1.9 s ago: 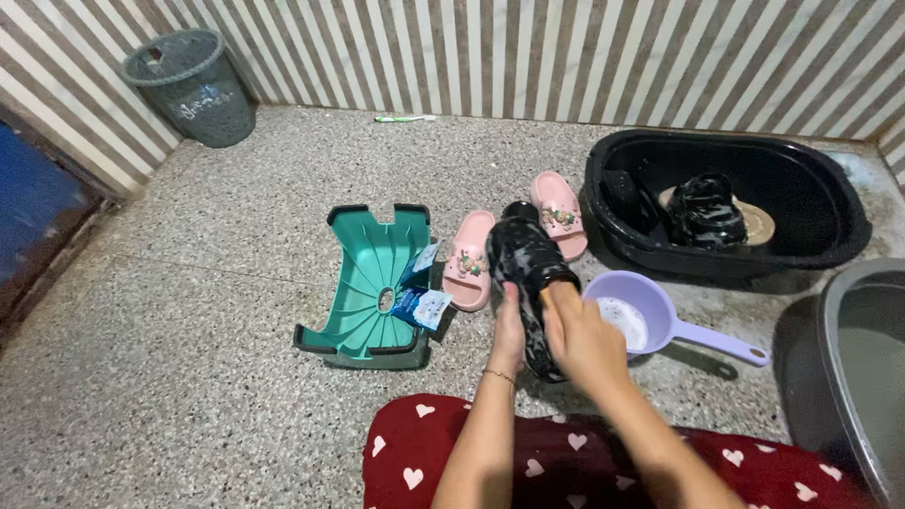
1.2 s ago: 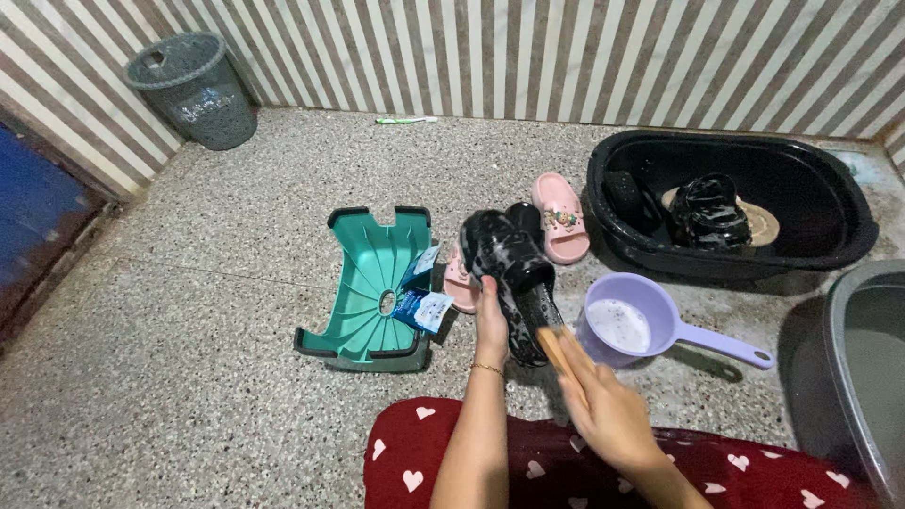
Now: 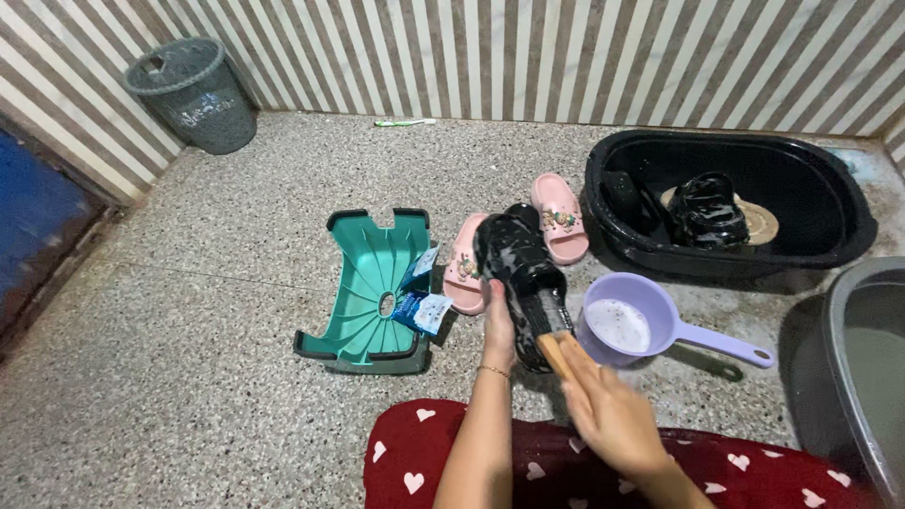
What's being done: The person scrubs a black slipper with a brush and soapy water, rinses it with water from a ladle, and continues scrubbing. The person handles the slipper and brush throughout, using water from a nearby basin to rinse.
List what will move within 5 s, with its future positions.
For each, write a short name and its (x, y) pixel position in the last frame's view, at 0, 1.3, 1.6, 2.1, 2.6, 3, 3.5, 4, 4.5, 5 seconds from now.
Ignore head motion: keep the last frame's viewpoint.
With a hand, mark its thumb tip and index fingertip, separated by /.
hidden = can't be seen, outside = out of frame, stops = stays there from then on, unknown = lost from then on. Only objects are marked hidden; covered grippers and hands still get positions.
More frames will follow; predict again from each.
black slipper: (523, 283) (552, 285) (517, 280) (527, 283) (526, 282) (555, 288) (546, 283) (557, 284) (552, 285) (548, 287)
wooden scrub brush: (560, 359) (571, 298) (562, 360) (567, 350) (567, 344) (579, 301) (563, 295) (576, 304) (577, 319) (575, 345)
left hand: (491, 281)/(512, 270) (525, 289)/(559, 283) (484, 283)/(517, 270) (493, 282)/(518, 272) (498, 283)/(524, 274) (529, 287)/(557, 286) (521, 286)/(553, 281) (526, 287)/(556, 285) (523, 289)/(549, 281) (515, 288)/(553, 281)
right hand: (563, 387)/(562, 335) (560, 311)/(564, 285) (561, 390)/(559, 337) (566, 380)/(565, 327) (568, 371)/(572, 320) (575, 313)/(583, 284) (551, 302)/(558, 276) (567, 318)/(572, 288) (573, 333)/(580, 304) (583, 376)/(582, 321)

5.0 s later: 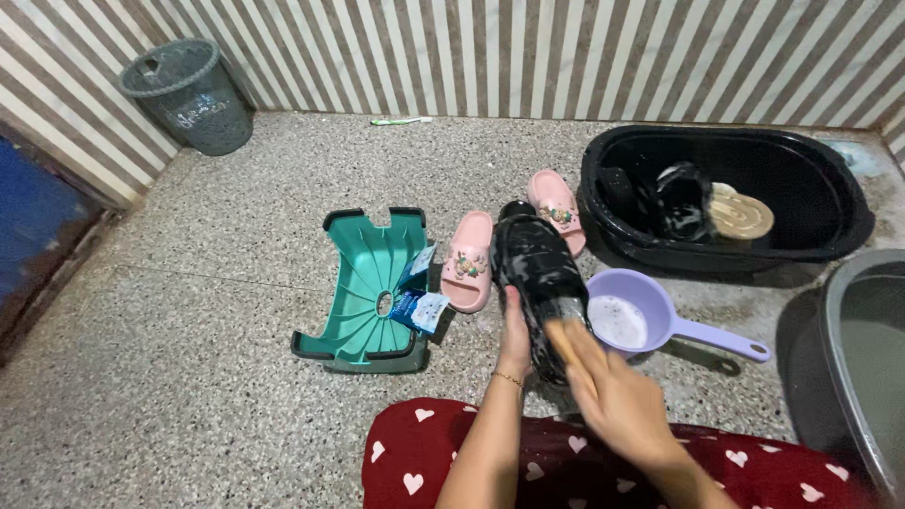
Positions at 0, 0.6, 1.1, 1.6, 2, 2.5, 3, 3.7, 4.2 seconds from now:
black slipper: (540, 287) (549, 286) (537, 278) (541, 287) (526, 285) (528, 288) (517, 283) (548, 281) (543, 290)
wooden scrub brush: (567, 345) (577, 307) (566, 318) (572, 331) (571, 356) (571, 356) (538, 358) (567, 303) (572, 311)
left hand: (507, 288)/(546, 281) (527, 285)/(545, 283) (511, 284)/(536, 278) (515, 291)/(542, 285) (495, 285)/(522, 277) (478, 283)/(550, 274) (477, 290)/(507, 276) (522, 292)/(549, 286) (527, 287)/(539, 281)
right hand: (575, 376)/(574, 322) (571, 319)/(578, 286) (574, 344)/(576, 305) (577, 355)/(576, 317) (580, 377)/(573, 337) (592, 385)/(583, 339) (537, 390)/(536, 331) (553, 305)/(566, 289) (572, 333)/(578, 296)

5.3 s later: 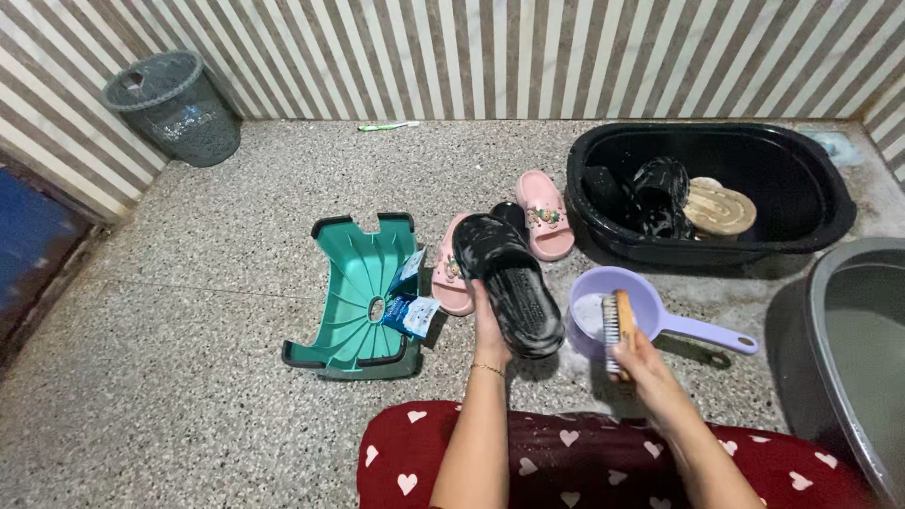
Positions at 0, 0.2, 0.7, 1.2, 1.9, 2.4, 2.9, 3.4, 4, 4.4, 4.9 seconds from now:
black slipper: (509, 283) (521, 285) (531, 278) (540, 288) (498, 272) (486, 289) (485, 290) (513, 270) (500, 291) (510, 291) (496, 279)
wooden scrub brush: (618, 334) (599, 327) (553, 324) (562, 242) (538, 312) (528, 305) (523, 280) (567, 272) (548, 333) (531, 344) (543, 336)
left hand: (475, 281)/(510, 271) (503, 300)/(542, 285) (512, 289)/(531, 288) (529, 298)/(534, 287) (492, 292)/(494, 279) (494, 295)/(508, 296) (496, 290)/(508, 296) (503, 286)/(526, 269) (482, 300)/(527, 288) (478, 276)/(516, 275) (496, 295)/(518, 283)
right hand: (616, 352)/(616, 332) (574, 347)/(575, 330) (537, 343)/(560, 291) (556, 250)/(563, 219) (535, 336)/(540, 296) (522, 325)/(522, 291) (520, 297)/(524, 261) (530, 286)/(580, 237) (527, 344)/(550, 303) (529, 352)/(524, 309) (519, 347)/(541, 291)

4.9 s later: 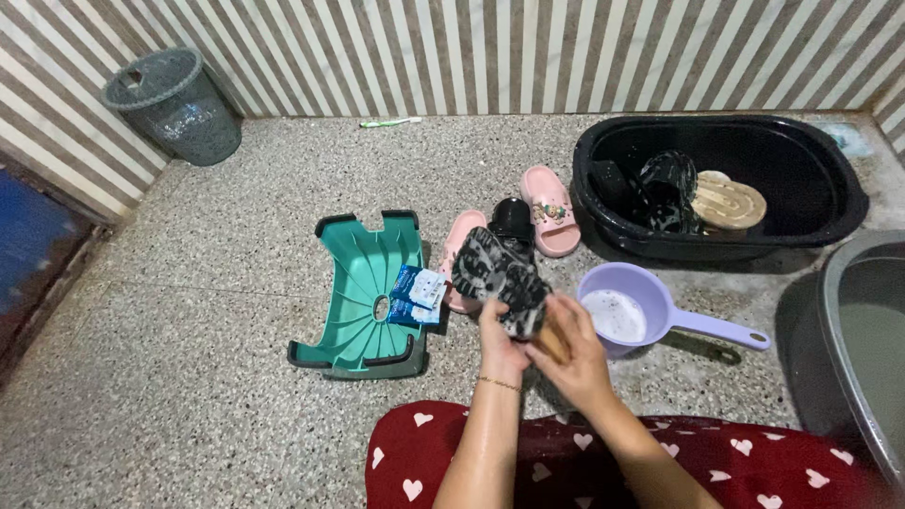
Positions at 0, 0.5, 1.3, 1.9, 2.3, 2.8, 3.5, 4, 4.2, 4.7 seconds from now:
black slipper: (502, 280) (544, 272) (537, 277) (513, 292) (531, 280) (580, 272) (577, 299) (580, 303) (582, 311) (517, 287)
wooden scrub brush: (552, 338) (542, 315) (549, 234) (547, 249) (563, 257) (582, 312) (599, 248) (608, 308) (606, 280) (609, 315)
left hand: (502, 296)/(524, 284) (519, 288)/(550, 291) (519, 291)/(544, 285) (509, 294)/(545, 276) (532, 291)/(563, 283) (547, 299)/(562, 299) (558, 311)/(584, 316) (573, 320)/(555, 303) (580, 335)/(551, 300) (515, 305)/(507, 286)
right hand: (527, 349)/(549, 293) (528, 325)/(548, 284) (544, 241)/(546, 218) (540, 262)/(547, 231) (560, 272)/(567, 240) (571, 329)/(582, 298) (593, 264)/(598, 234) (601, 324)/(606, 289) (594, 286)/(599, 258) (591, 314)/(619, 320)

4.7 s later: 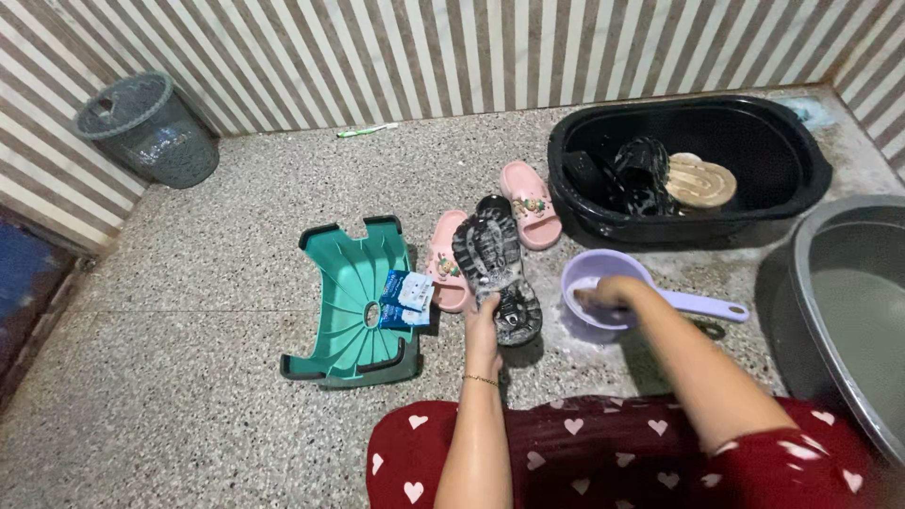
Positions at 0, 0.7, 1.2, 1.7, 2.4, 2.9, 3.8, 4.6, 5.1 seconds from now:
black slipper: (496, 279) (529, 271) (539, 283) (540, 278) (556, 296) (557, 302) (551, 289) (531, 282) (529, 251)
wooden scrub brush: (591, 298) (540, 284) (535, 278) (536, 296) (554, 250) (549, 256) (576, 242) (548, 325) (577, 274)
left hand: (496, 296)/(488, 278) (523, 315)/(505, 274) (528, 320)/(513, 277) (530, 321)/(513, 279) (544, 330)/(530, 285) (549, 332)/(531, 283) (545, 326)/(526, 275) (520, 314)/(492, 284) (490, 301)/(524, 283)
right hand: (574, 298)/(601, 302) (533, 299)/(539, 273) (535, 295)/(532, 263) (534, 308)/(535, 275) (553, 266)/(558, 239) (545, 271)/(548, 239) (571, 252)/(580, 225) (540, 348)/(548, 311) (548, 287)/(583, 234)

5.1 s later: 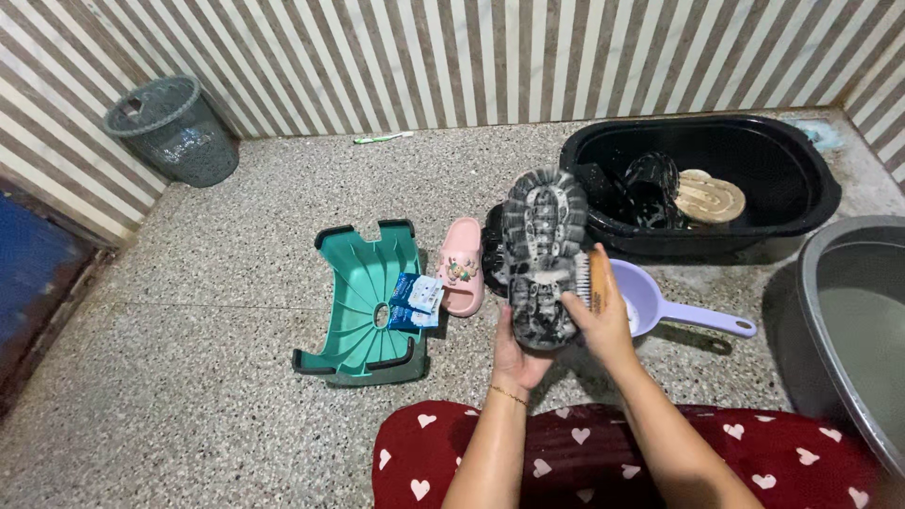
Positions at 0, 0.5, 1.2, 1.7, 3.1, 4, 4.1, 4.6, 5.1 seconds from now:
black slipper: (543, 259) (550, 268) (531, 285) (521, 273) (543, 273) (532, 272) (518, 270) (510, 265) (514, 263)
wooden scrub brush: (591, 281) (547, 288) (534, 268) (526, 256) (567, 280) (545, 325) (535, 311) (532, 296) (529, 270)
left hand: (504, 305)/(537, 289) (516, 299)/(546, 290) (510, 302)/(542, 290) (507, 300)/(541, 287) (506, 293)/(543, 286) (492, 291)/(526, 279) (485, 292)/(519, 277) (495, 289)/(520, 276) (505, 296)/(529, 283)
right hand: (562, 293)/(598, 243) (543, 295)/(554, 275) (531, 279)/(534, 249) (524, 266)/(525, 244) (562, 302)/(555, 270) (541, 349)/(538, 315) (534, 339)/(531, 304) (531, 316)/(532, 282) (528, 283)/(524, 253)

